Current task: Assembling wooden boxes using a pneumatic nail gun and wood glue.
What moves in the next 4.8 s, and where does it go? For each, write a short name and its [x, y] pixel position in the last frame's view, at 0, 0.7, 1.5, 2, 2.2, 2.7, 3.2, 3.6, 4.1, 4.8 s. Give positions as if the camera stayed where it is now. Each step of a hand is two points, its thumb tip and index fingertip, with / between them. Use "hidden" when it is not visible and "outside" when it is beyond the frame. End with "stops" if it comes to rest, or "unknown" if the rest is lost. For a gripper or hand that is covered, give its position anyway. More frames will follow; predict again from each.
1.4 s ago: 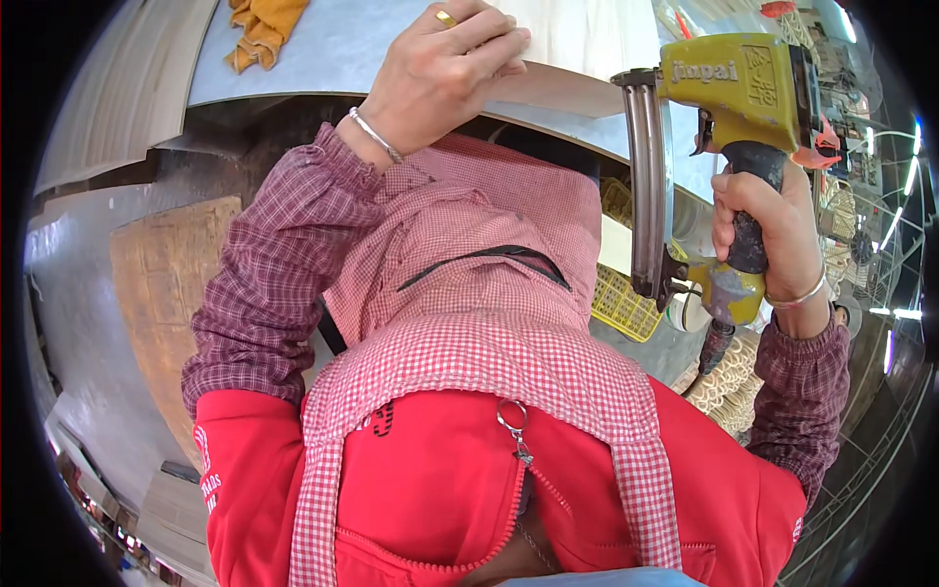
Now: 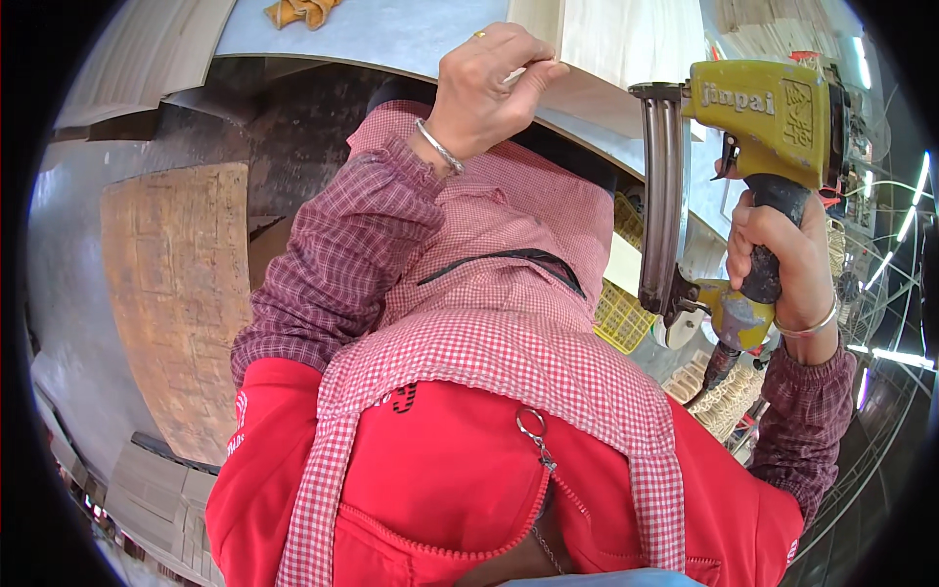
yellow pneumatic nail gun: [760, 150] [764, 153] [755, 126] [741, 125] [793, 167] [781, 223] [789, 241] [789, 241] [778, 255] [760, 259]
long pale wooden box: [616, 44] [632, 37] [644, 17] [634, 13] [629, 33] outside stops
left hand: [556, 67]/[549, 63] [582, 30]/[568, 45] [595, 36]/[569, 41] [581, 34]/[562, 47] [578, 41]/[567, 63] [567, 125]/[566, 121] [697, 255]/[694, 241] [612, 217]/[598, 207] outside outside
right hand: [744, 213]/[746, 229] [747, 222]/[746, 233] [738, 209]/[736, 213] [730, 201]/[731, 197] [775, 209]/[771, 212] [769, 239]/[764, 243] [772, 248]/[768, 257] [771, 244]/[765, 252] [778, 252]/[778, 262] [754, 252]/[753, 259]

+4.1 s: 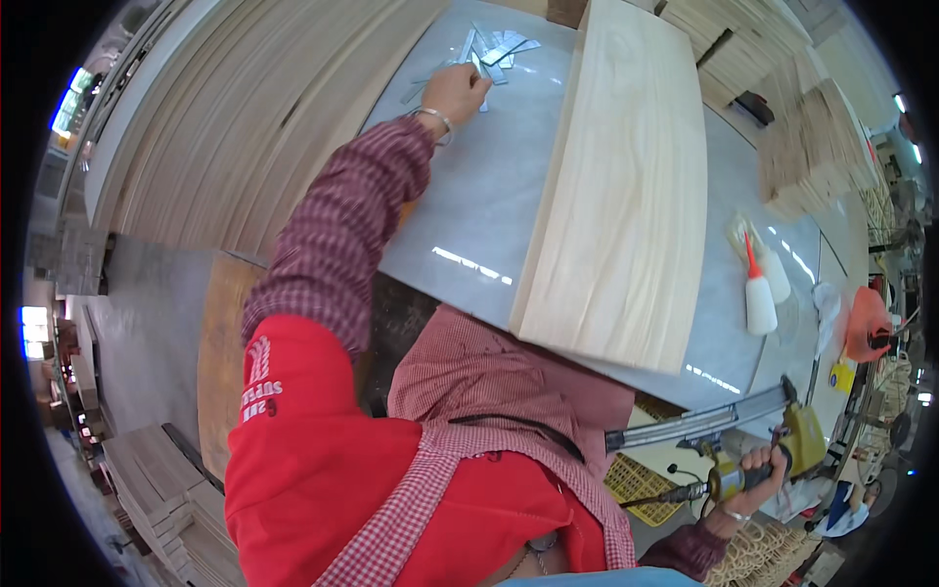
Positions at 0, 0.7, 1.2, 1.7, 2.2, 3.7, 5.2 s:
yellow pneumatic nail gun: [781, 445] [773, 443] [769, 456] [769, 459] [757, 440] [766, 444] [754, 443]
silver strip of nails: hidden [495, 52] [477, 61] [593, 135] [764, 329] [756, 398] [741, 393]
left hand: [487, 82]/[474, 89] [475, 64]/[469, 59] [465, 74]/[455, 66] [541, 79]/[533, 82] [744, 338]/[729, 338] [735, 395]/[739, 394] [702, 395]/[703, 371]
right hand: [781, 441]/[778, 453] [768, 437]/[765, 444] [755, 467]/[753, 472] [763, 465]/[761, 471] [753, 451]/[749, 460] [750, 449]/[751, 448] [747, 449]/[753, 423]

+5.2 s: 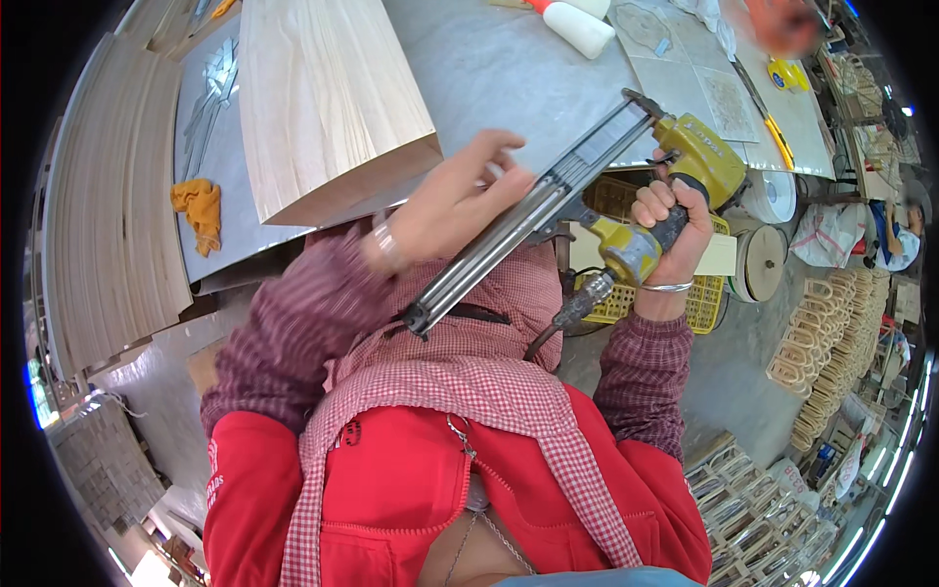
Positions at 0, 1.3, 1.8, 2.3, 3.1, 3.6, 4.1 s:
yellow pneumatic nail gun: [682, 176] [388, 167] [387, 166] [395, 159] [350, 190] [359, 181] [309, 193]
long pale wooden box: [330, 95] [304, 163] [300, 166] [303, 167] [305, 164] [311, 147] [287, 136]
left hand: [522, 179]/[519, 153] [326, 196]/[327, 181] [335, 193]/[341, 178] [344, 188]/[342, 182] [324, 203]/[331, 183] [333, 195]/[346, 172] [321, 194]/[328, 167]
right hand: [678, 190]/[660, 155] [442, 225]/[449, 229] [421, 234]/[431, 237] [421, 230]/[428, 234] [415, 245]/[416, 229] [398, 252]/[401, 236] [379, 251]/[391, 247]

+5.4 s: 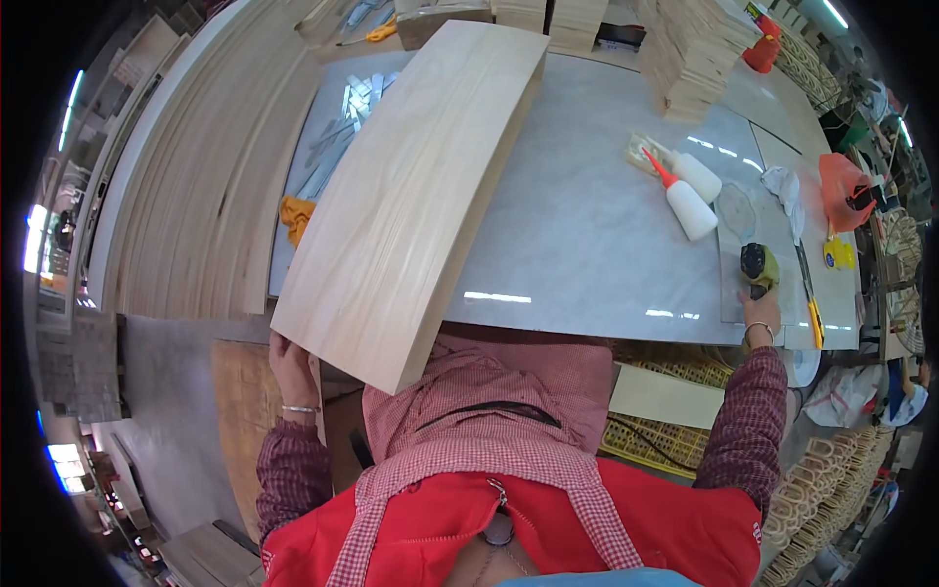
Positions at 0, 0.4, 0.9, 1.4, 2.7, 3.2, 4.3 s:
long pale wooden box: [418, 183] [415, 180] [422, 190] [499, 224] [548, 214] [531, 236] [543, 239]
left hand: [302, 338]/[296, 316] [403, 404]/[383, 371] [430, 399]/[399, 368] [408, 407]/[389, 387] [463, 184]/[459, 153] [477, 320]/[466, 274] [482, 303]/[481, 271]
right hand: [749, 295]/[767, 291] [692, 176]/[702, 150] [542, 83]/[544, 61] [709, 174]/[703, 147] [556, 417]/[570, 370] [613, 337]/[620, 308] [629, 301]/[632, 286]

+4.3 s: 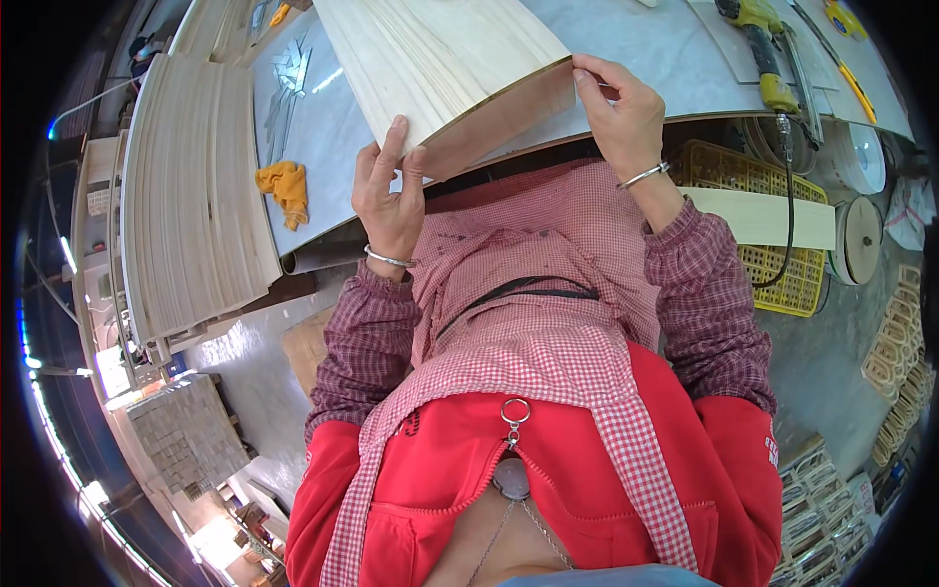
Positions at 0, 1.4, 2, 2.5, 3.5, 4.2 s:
long pale wooden box: [440, 59] [444, 72] [454, 61] [434, 42] [428, 39] [421, 56]
left hand: [422, 150]/[404, 121] [422, 152]/[399, 122] [462, 122]/[468, 83] [444, 137]/[450, 91] [430, 147]/[434, 100] [421, 153]/[423, 107]
right hand: [583, 76]/[578, 59] [563, 72]/[549, 50] [562, 76]/[546, 53] [567, 90]/[565, 64] [542, 90]/[546, 73] [660, 53]/[661, 27]

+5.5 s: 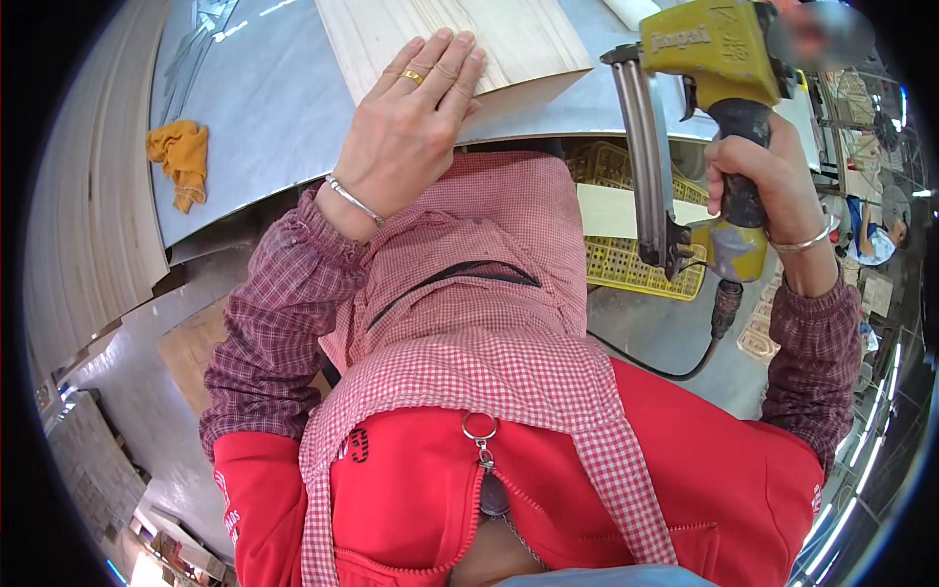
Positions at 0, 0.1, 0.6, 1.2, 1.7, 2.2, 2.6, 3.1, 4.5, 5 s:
yellow pneumatic nail gun: [722, 85] [734, 80] [721, 76] [717, 72] [683, 70] [674, 66] [640, 73] [628, 77] [602, 50] [608, 53]
long pale wooden box: [462, 22] [463, 22] [463, 23] [462, 25] [459, 20] [454, 23] [445, 20] [442, 24] [434, 25] [446, 23]
right hand: [719, 149]/[718, 154] [726, 144]/[726, 155] [715, 132]/[721, 156] [717, 138]/[718, 157] [683, 148]/[692, 179] [664, 145]/[667, 164] [645, 173]/[653, 194] [627, 173]/[638, 189] [599, 160]/[604, 171] [608, 166]/[610, 167]

